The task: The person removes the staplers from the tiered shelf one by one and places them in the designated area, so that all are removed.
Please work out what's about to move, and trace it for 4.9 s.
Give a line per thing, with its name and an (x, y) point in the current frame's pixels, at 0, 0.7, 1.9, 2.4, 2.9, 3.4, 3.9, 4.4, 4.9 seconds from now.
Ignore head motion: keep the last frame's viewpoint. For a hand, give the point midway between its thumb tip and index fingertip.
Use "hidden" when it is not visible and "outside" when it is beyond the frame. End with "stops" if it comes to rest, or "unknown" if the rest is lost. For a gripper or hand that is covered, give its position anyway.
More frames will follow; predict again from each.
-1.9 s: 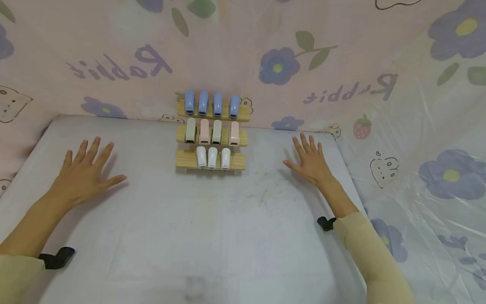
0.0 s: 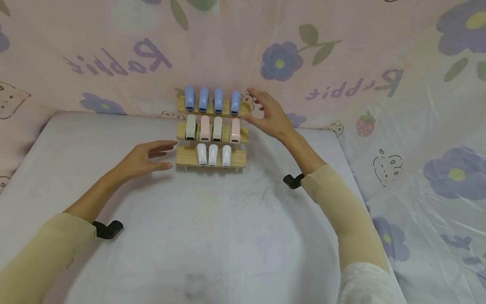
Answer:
blue mini stapler: (235, 102) (235, 102) (248, 102) (256, 103) (260, 115) (262, 122) (260, 126) (259, 130) (258, 131)
left hand: (175, 155) (184, 156) stops
right hand: (247, 102) (237, 99) (249, 102) (258, 102) (262, 114) (264, 121) (263, 126) (261, 128) (260, 130)

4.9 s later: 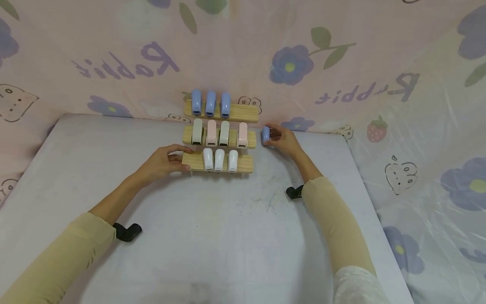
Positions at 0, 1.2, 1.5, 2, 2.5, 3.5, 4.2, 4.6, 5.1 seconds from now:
right hand: (267, 133) (275, 122) (272, 117) (267, 109) (258, 105) (237, 101) (226, 102) (226, 102) (231, 100)

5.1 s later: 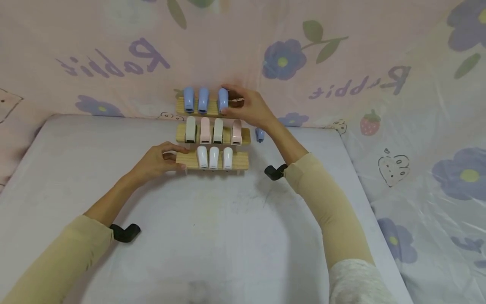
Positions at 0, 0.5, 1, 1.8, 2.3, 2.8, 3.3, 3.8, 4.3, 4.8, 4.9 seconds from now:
blue mini stapler: (223, 100) (235, 99) (244, 100) (263, 107) (269, 118) (270, 123) (269, 129) (267, 131) stops
right hand: (224, 97) (236, 97) (245, 97) (265, 107) (270, 117) (272, 122) (272, 127) stops

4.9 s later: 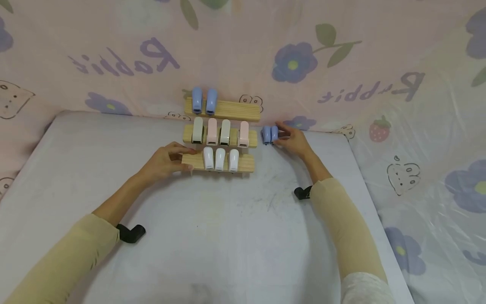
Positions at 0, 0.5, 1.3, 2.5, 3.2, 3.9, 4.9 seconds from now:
right hand: (277, 131) (283, 127) (276, 114) (247, 105) (229, 100) (216, 98) (210, 99)

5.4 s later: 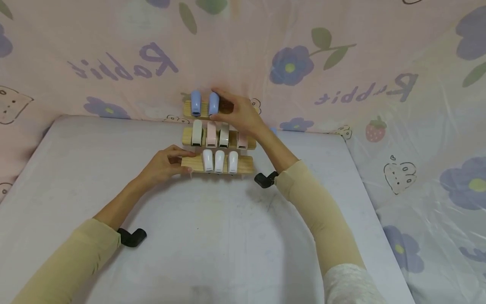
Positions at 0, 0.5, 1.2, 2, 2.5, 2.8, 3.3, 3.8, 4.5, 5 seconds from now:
blue mini stapler: (213, 103) (222, 101) (241, 102) (263, 105) (270, 112) (275, 116) (281, 123) (284, 130) (279, 136) (279, 136)
right hand: (212, 102) (222, 99) (242, 100) (264, 103) (271, 110) (276, 114) (281, 122) (285, 130) (281, 135) (280, 136)

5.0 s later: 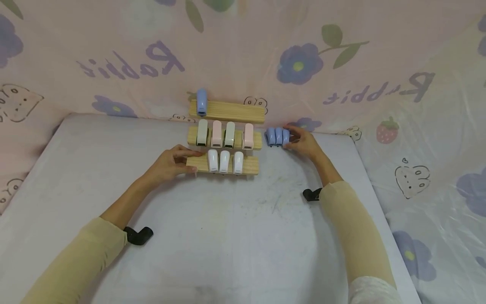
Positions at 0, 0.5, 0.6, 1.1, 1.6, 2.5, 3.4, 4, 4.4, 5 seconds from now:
right hand: (287, 137) (288, 134) (288, 133) (290, 126) (284, 117) (255, 105) (222, 100) (208, 98) (201, 99) (202, 99)

